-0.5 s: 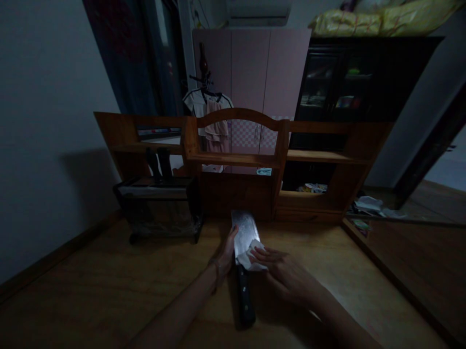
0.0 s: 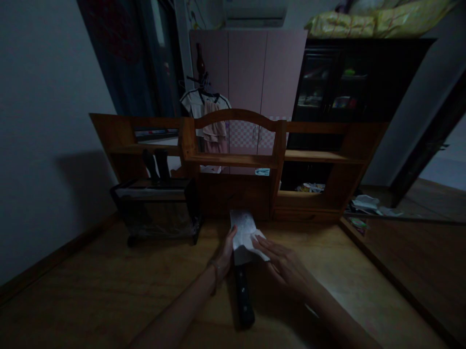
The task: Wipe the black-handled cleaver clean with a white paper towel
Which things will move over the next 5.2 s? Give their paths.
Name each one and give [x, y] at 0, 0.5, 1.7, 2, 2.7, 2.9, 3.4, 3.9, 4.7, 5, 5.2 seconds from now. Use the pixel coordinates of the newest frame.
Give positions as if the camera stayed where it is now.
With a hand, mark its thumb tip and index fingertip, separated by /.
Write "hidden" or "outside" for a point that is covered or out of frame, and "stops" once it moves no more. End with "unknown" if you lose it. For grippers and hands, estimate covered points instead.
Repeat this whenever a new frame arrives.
black-handled cleaver: [241, 259] [241, 261] [242, 259] [241, 257] [224, 258] [241, 256] [249, 259] [263, 265] [265, 268] [265, 271] [266, 273]
white paper towel: [255, 243] [252, 256] [261, 253] [269, 240] [278, 228] [280, 226] [256, 235] [266, 235] [275, 244] [283, 227] [288, 217]
left hand: [239, 224]/[250, 230] [237, 224]/[248, 229] [239, 225]/[248, 230] [242, 225]/[248, 228] [235, 227]/[231, 237] [239, 224]/[242, 228] [249, 226]/[249, 234] [267, 240]/[263, 240] [248, 225]/[253, 228] [248, 227]/[250, 229] [251, 230]/[255, 233]
right hand: [268, 266]/[253, 246] [267, 274]/[248, 259] [267, 265]/[261, 267] [278, 248]/[283, 262] [285, 239]/[286, 253] [286, 236]/[284, 249] [262, 251]/[255, 234] [253, 272]/[251, 245] [263, 253]/[258, 242] unknown

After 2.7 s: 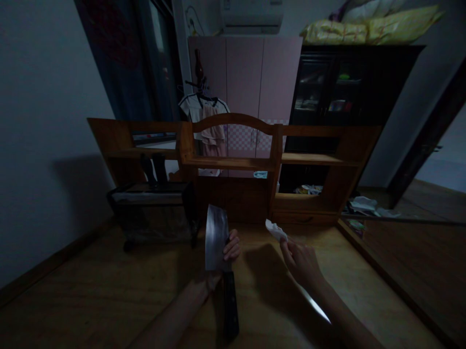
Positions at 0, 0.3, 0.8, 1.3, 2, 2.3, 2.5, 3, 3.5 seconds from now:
black-handled cleaver: [222, 262] [238, 260] [246, 263] [260, 269] [262, 272] [262, 274] [264, 277] [270, 284] [269, 284]
white paper towel: [276, 231] [278, 229] [253, 238] [264, 239] [273, 248] [280, 231] [285, 220] [259, 246] [256, 242]
left hand: [233, 231]/[229, 241] [236, 227]/[239, 232] [247, 229]/[246, 237] [264, 243]/[260, 244] [246, 229]/[250, 231] [246, 231]/[248, 233] [248, 233]/[252, 236] [254, 244]/[257, 240] [250, 238]/[244, 225]
right hand: [283, 242]/[283, 256] [284, 239]/[282, 252] [259, 255]/[252, 237] [250, 276]/[249, 249] [260, 256]/[256, 246] unknown

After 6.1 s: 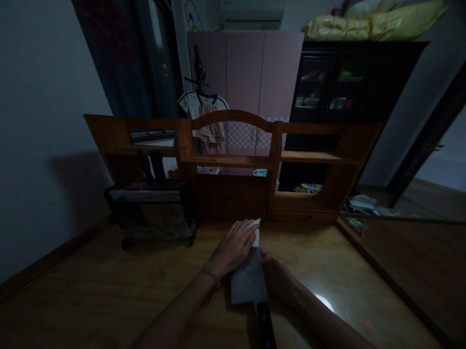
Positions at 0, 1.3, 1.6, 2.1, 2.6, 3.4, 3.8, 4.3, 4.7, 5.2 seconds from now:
black-handled cleaver: hidden [260, 286] [270, 277] [265, 278] [264, 283] [268, 281] stops
white paper towel: [253, 232] [250, 233] [268, 250] [253, 240] [261, 246] [267, 258] [264, 257] [254, 245] [254, 248] [260, 255]
left hand: [255, 235]/[262, 225] [251, 247]/[260, 228] [265, 267]/[282, 249] [256, 255]/[268, 236] [260, 260]/[275, 244] [269, 271]/[285, 262] [264, 262]/[277, 262] [255, 250]/[265, 249] [258, 252]/[267, 250] [263, 258]/[272, 255]

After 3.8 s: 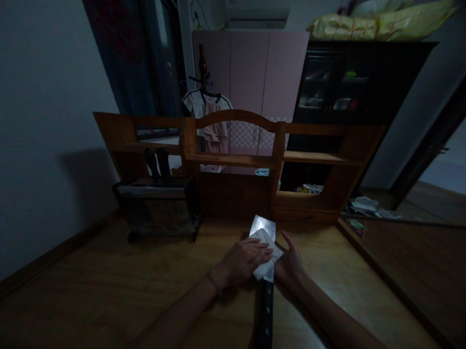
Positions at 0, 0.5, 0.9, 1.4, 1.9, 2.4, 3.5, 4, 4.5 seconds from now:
black-handled cleaver: [267, 276] [266, 273] [266, 274] [266, 275] [267, 277] [267, 276] hidden [275, 268] [272, 271]
white paper towel: [265, 254] [255, 242] [255, 245] [261, 252] [266, 257] [256, 250] [276, 263] [260, 243] [275, 264]
left hand: [265, 259]/[277, 259] [257, 247]/[266, 246] [259, 248]/[268, 247] [264, 254]/[272, 252] [270, 263]/[279, 262] [263, 250]/[268, 251] [277, 277]/[290, 270] [261, 257]/[276, 246] [273, 282]/[290, 275]

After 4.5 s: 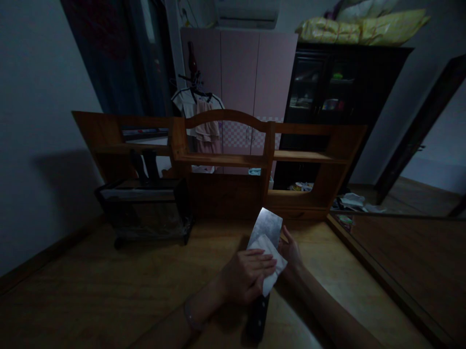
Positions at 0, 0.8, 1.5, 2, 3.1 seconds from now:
white paper towel: [267, 262] [266, 263] [252, 246] [264, 266] [264, 262]
left hand: [265, 280]/[281, 272] [262, 282]/[278, 271] [252, 260]/[265, 249] [262, 276]/[275, 278] [264, 273]/[277, 272]

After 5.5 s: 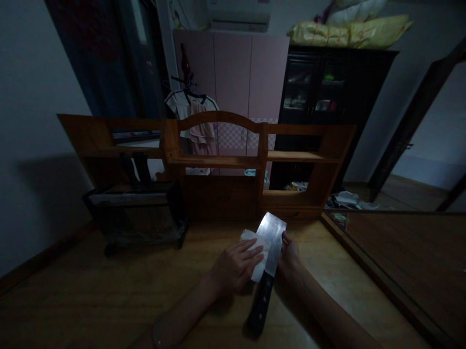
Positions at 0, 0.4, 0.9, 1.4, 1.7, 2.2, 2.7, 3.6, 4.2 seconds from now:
white paper towel: [253, 254] [257, 252] [261, 255] [263, 253] [263, 251] [258, 251] [249, 239] [256, 256] [255, 246]
left hand: [255, 267]/[267, 257] [254, 262]/[265, 250] [260, 280]/[272, 260] [262, 278]/[273, 259] [260, 272]/[274, 257] [261, 274]/[268, 250] [255, 260]/[262, 240] [257, 266]/[267, 253] [256, 263]/[265, 243]
right hand: [278, 233]/[272, 235] [278, 231]/[270, 233] [279, 232]/[272, 233] [278, 231]/[270, 232] [277, 228]/[263, 228] [272, 231]/[262, 232] stops

